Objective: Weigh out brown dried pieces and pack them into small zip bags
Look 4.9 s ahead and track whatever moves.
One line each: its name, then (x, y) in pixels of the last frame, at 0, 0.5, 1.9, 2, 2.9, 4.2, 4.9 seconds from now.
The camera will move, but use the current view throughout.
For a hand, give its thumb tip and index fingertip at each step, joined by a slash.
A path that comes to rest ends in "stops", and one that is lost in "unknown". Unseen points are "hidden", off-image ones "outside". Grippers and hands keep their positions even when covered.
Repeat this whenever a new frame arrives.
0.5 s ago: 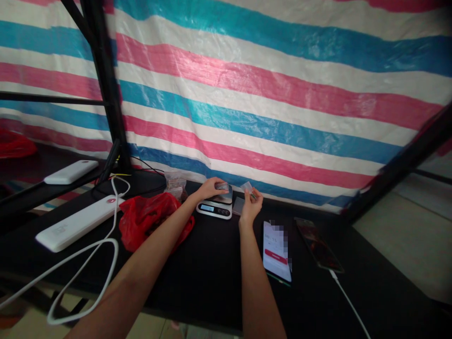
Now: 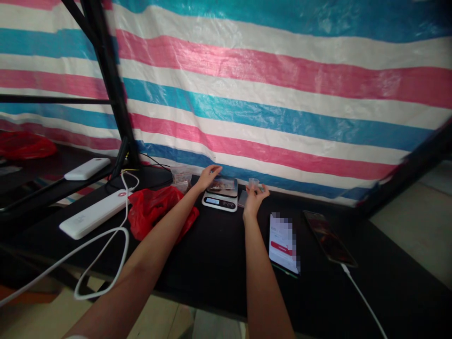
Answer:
small clear plastic scoop cup: (254, 185) (232, 178) (169, 214) (168, 215) (237, 180) (246, 176) (247, 184)
red plastic bag of dried pieces: (155, 210) (155, 210) (155, 221) (153, 221) (159, 220) stops
left hand: (221, 168)/(222, 168) (209, 171)/(211, 171) (162, 195)/(163, 198) (163, 195)/(165, 196) (225, 193)/(225, 178) (233, 186)/(234, 183) (207, 173)/(209, 170)
right hand: (254, 184)/(263, 183) (236, 180)/(241, 174) (175, 224)/(173, 213) (174, 223)/(172, 212) (244, 185)/(246, 183) (251, 180)/(258, 175) (249, 185)/(255, 178)

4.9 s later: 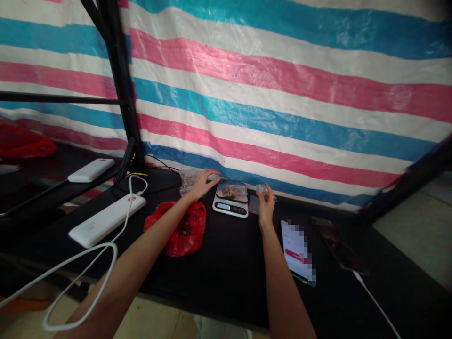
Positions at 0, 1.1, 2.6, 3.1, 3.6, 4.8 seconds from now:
small clear zip bag of brown pieces: (233, 192) (233, 192) (222, 195) (224, 204) (221, 202) (232, 190)
small clear plastic scoop cup: (261, 190) (269, 203) (269, 202) stops
left hand: (219, 178)/(220, 174) (218, 190)/(221, 191) (217, 184)/(220, 178) (222, 194)/(221, 196) (221, 189)/(221, 192) (205, 183)/(209, 184)
right hand: (261, 191)/(266, 184) (269, 207)/(275, 202) (234, 191)/(232, 195) (234, 194)/(232, 192) (231, 194)/(232, 194) (267, 208)/(270, 200)

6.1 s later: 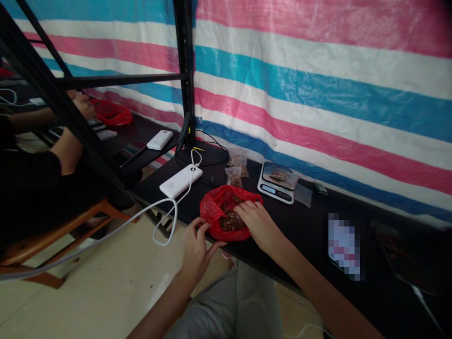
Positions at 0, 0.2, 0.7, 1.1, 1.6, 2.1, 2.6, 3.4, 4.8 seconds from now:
small clear zip bag of brown pieces: (281, 176) (281, 176) (281, 176) (281, 176) (289, 178) (292, 175) (290, 174) (280, 174) (280, 174)
small clear plastic scoop cup: hidden hidden (238, 204) (299, 173) (314, 180) (311, 174) (310, 175) (333, 189) (321, 197)
red plastic bag of dried pieces: (228, 213) (229, 211) (234, 204) (228, 207) stops
left hand: (218, 236)/(210, 224) (220, 232)/(220, 223) (219, 220)/(219, 212) (272, 197)/(281, 185) (295, 190)/(297, 179) (301, 184)/(299, 174) (299, 185)/(296, 177) (266, 161)/(266, 155) (263, 173)/(265, 170)
right hand: (242, 215)/(235, 214) (238, 219)/(230, 217) (239, 213)/(238, 199) (295, 177)/(300, 169) (310, 180)/(315, 177) (311, 178)/(316, 172) (310, 178)/(314, 169) (330, 188)/(344, 185) (301, 183)/(298, 177)

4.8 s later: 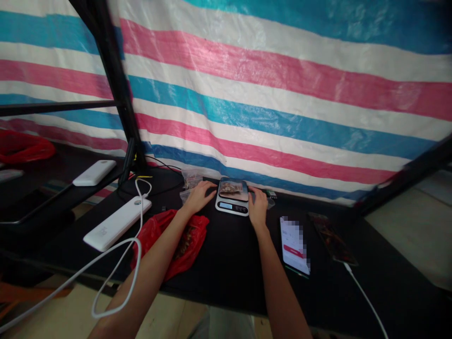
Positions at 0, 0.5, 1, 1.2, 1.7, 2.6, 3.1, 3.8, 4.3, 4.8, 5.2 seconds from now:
red plastic bag of dried pieces: (174, 243) (174, 243) (174, 243) (174, 243) (174, 243) (174, 243) (174, 243) (171, 251) (173, 248) (173, 248) (168, 229)
left hand: (216, 192)/(218, 188) (226, 201)/(230, 194) (227, 202)/(230, 200) (227, 202)/(230, 200) (226, 194)/(228, 196) (217, 189)/(220, 191) (209, 165)/(213, 166) (159, 244)/(165, 233) (155, 246)/(154, 245) (186, 285)/(194, 266) (198, 232)/(207, 229)
right hand: (251, 194)/(249, 188) (248, 195)/(245, 193) (243, 195)/(243, 192) (243, 196)/(242, 194) (247, 196)/(246, 196) (260, 192)/(261, 190) (227, 203)/(227, 199) (188, 245)/(184, 241) unknown

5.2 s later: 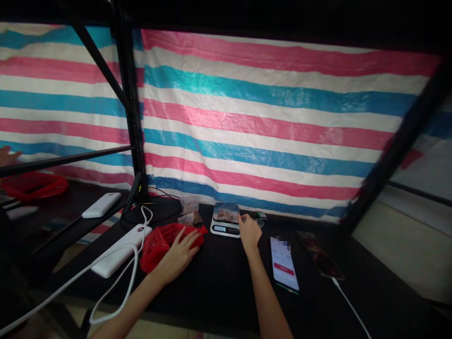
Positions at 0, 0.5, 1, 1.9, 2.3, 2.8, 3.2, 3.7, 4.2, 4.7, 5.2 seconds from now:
small clear zip bag of brown pieces: (227, 216) (228, 219) (227, 225) (222, 225) (222, 226) stops
left hand: (194, 253)/(202, 251) (228, 223)/(233, 222) (222, 215)/(223, 216) (216, 213)/(216, 212) (217, 215)/(216, 216) (214, 215)/(214, 215) (213, 214)/(214, 214) (214, 214)/(215, 214) (216, 215)/(216, 216) (216, 216)/(216, 216) (219, 217)/(219, 217)
right hand: (240, 216)/(242, 219) (236, 217)/(234, 217) (231, 215)/(229, 213) (229, 215)/(231, 213) (228, 216)/(229, 213) (226, 218)/(227, 213) (225, 217)/(227, 212) (225, 216)/(229, 215) (224, 217)/(227, 213) (222, 219)/(225, 215) (223, 218)/(230, 219)

